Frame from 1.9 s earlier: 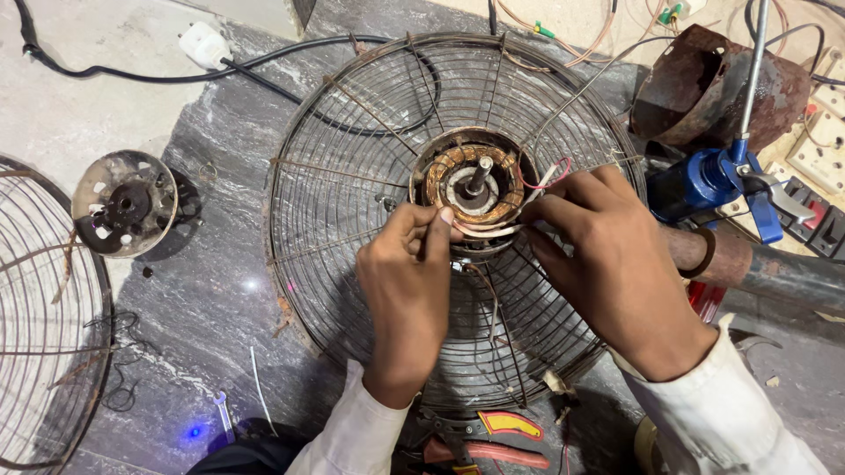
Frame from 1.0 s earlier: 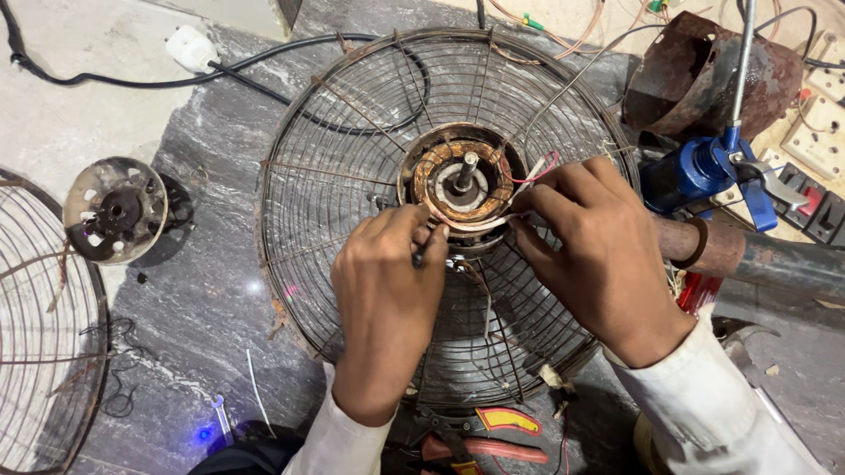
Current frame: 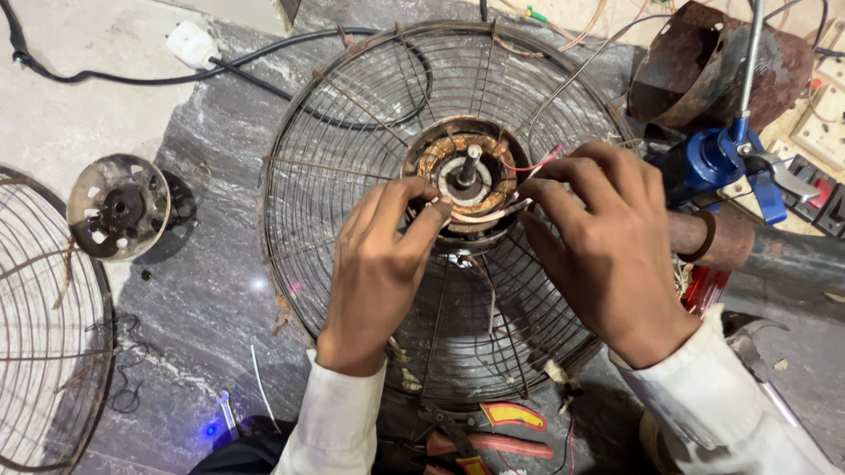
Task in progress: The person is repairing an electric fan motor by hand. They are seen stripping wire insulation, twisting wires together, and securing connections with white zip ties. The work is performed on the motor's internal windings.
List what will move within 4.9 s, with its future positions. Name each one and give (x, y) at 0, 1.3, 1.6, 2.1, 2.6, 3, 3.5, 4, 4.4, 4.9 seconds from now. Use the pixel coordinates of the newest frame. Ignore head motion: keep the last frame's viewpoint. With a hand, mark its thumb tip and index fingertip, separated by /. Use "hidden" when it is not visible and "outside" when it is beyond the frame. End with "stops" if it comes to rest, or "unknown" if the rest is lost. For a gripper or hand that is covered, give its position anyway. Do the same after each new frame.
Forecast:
white zip tie: hidden hidden hidden hidden hidden hidden (460, 339) (419, 279) stops
wire stripper with yellow and red handles: (478, 426) (478, 426) (474, 426) (483, 454) (530, 458) stops
left hand: (422, 222)/(443, 199) (406, 265)/(401, 243) (410, 350)/(387, 362) (447, 448)/(399, 416) (431, 411)/(430, 408) (443, 434)/(439, 426) (383, 262)/(394, 260) (427, 246)/(426, 261) (426, 233)/(424, 259) (414, 250)/(410, 283)
right hand: (530, 222)/(530, 184) (595, 425)/(600, 416) (546, 466)/(524, 430) (479, 466)/(487, 446) (482, 447)/(459, 414) (465, 474)/(469, 445) (460, 354)/(458, 350) (433, 261)/(420, 287) (439, 256)/(424, 279) (443, 253)/(426, 279)

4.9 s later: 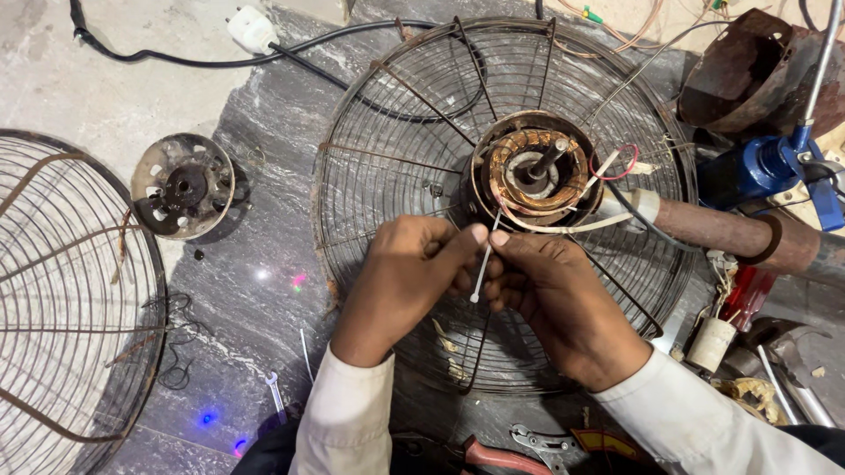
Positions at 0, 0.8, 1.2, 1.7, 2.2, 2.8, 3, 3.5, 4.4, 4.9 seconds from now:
white zip tie: (486, 257) (480, 227) (473, 223) (472, 223) (467, 227) (463, 216) (456, 218) (503, 198) (481, 201) (474, 206)
left hand: (484, 231)/(472, 267) (465, 241)/(457, 260) (459, 229)/(456, 251) (461, 226)/(453, 245) (472, 223)/(465, 225) (480, 212)/(477, 230) (479, 203)/(479, 200) (499, 197)/(492, 188) (480, 200)/(476, 193) (481, 206)/(480, 202)
right hand: (504, 238)/(487, 263) (492, 244)/(476, 261) (485, 250)/(467, 259) (484, 253)/(465, 258) (513, 250)/(500, 238) (574, 168)/(573, 127) (584, 161)/(577, 123) (581, 164)/(575, 125) (570, 186)/(582, 154) (490, 312)/(492, 248)

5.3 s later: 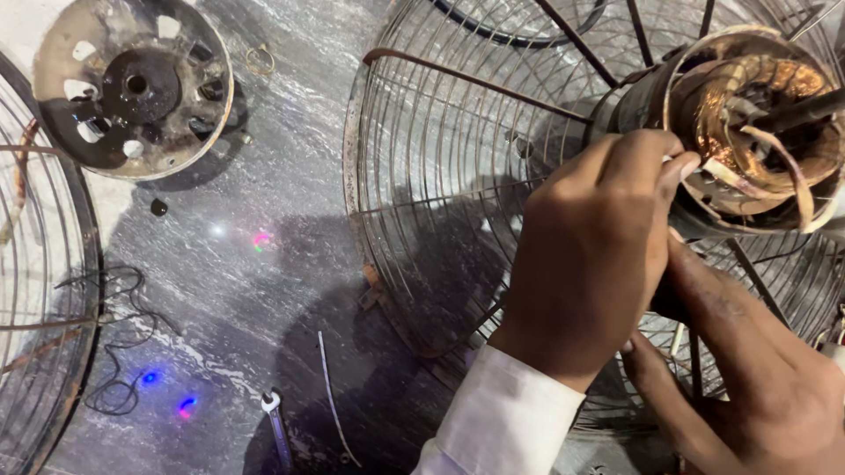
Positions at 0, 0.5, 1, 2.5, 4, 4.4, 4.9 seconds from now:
white zip tie: (668, 160) (674, 166) (651, 169) (666, 181) (651, 199) (654, 199) (665, 197)
left hand: (682, 164)/(664, 160) (687, 171)/(673, 159) (667, 165)/(656, 159) (685, 171)/(671, 177) (680, 186)/(660, 195) (678, 187)/(661, 196) (683, 189)/(665, 189)
right hand: (640, 343)/(674, 239) (637, 344)/(673, 235) (635, 346)/(666, 250) (652, 319)/(693, 229) (653, 322)/(680, 236) stops

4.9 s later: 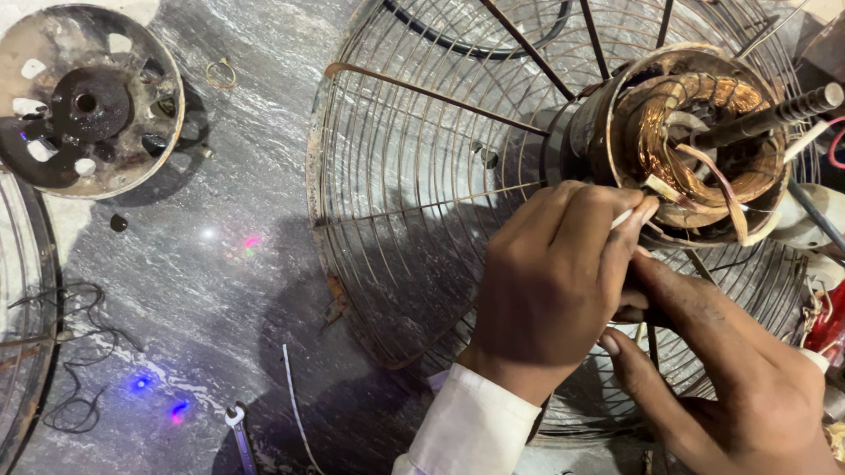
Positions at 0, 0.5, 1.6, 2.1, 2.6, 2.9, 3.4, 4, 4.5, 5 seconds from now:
white zip tie: (622, 218) (628, 228) (633, 258) (632, 254) (628, 254) (637, 251) (626, 250) (621, 240) (622, 188) (647, 211)
left hand: (639, 210)/(622, 209) (651, 212)/(634, 220) (658, 247)/(631, 245) (657, 244)/(623, 249) (654, 244)/(623, 242) (652, 244)/(630, 242) (651, 237)/(627, 242) (645, 231)/(621, 225) (629, 207)/(605, 206) (656, 209)/(631, 197)
right hand: (622, 344)/(643, 257) (669, 295)/(638, 256) (654, 313)/(659, 255) (650, 322)/(657, 258) (647, 324)/(661, 255) (654, 324)/(665, 254) (655, 325)/(667, 263) (648, 330)/(656, 266) (645, 338)/(654, 273) (639, 337)/(652, 274)

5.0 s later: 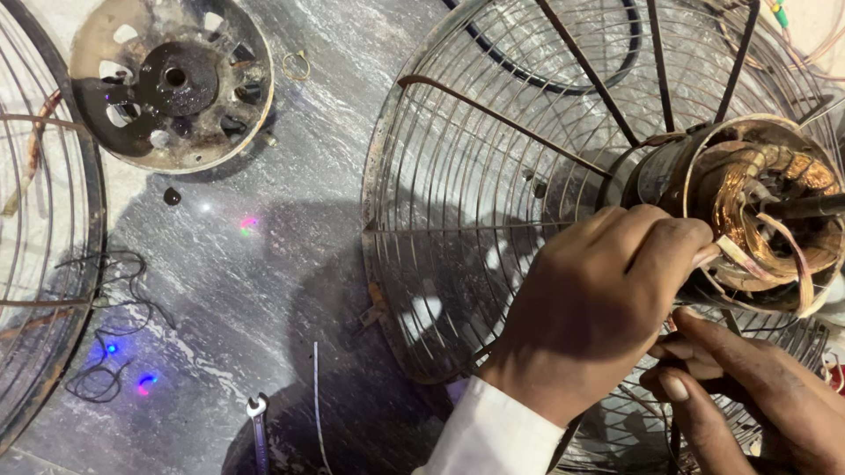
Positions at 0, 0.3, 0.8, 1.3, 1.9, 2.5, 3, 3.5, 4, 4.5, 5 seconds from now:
white zip tie: (700, 255) (687, 258) hidden hidden hidden (549, 241) (503, 282) (508, 330) (488, 348) (465, 375) (447, 397)
left hand: (709, 254)/(686, 240) (702, 253)/(676, 251) (707, 239)/(677, 242) (657, 251)/(657, 236) (642, 240)/(634, 207) (549, 225)/(542, 215) (509, 270)/(509, 272) (512, 306)/(504, 288) (499, 334)/(481, 327) (494, 356)/(466, 370) (452, 386)/(424, 433)
right hand: (666, 375)/(687, 315) (670, 374)/(688, 316) (687, 377)/(707, 317) (830, 204)/(843, 157) (816, 213)/(808, 155) (784, 208)/(788, 154) (752, 223)/(746, 185) (741, 232)/(738, 189) (700, 261)/(688, 219) (678, 275)/(673, 238) (667, 296)/(664, 258)

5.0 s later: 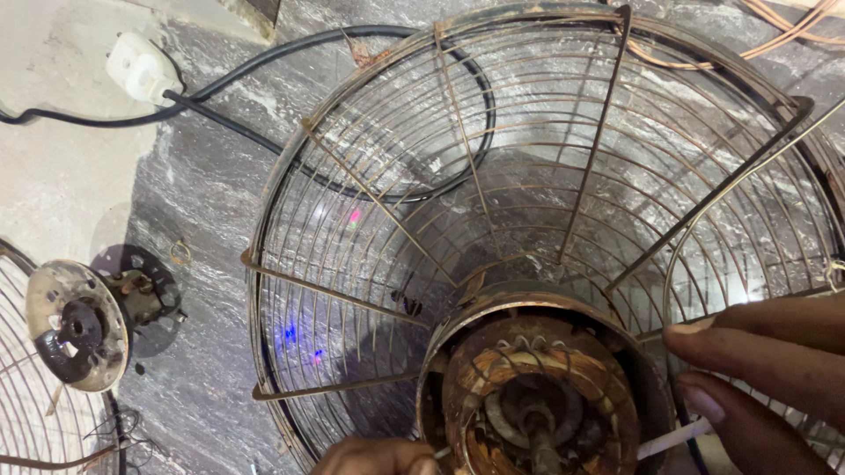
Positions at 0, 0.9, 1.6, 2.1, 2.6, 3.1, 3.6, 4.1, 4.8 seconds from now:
white zip tie: (441, 453) hidden hidden (502, 426) outside outside outside outside outside
left hand: (437, 450)/outside (484, 466)/(472, 453) (492, 462)/(477, 446) (479, 449)/(463, 444) outside outside outside outside outside
right hand: (704, 389)/(698, 341) (744, 377)/(731, 330) (751, 389)/(747, 337) outside/(660, 461) outside outside outside outside outside

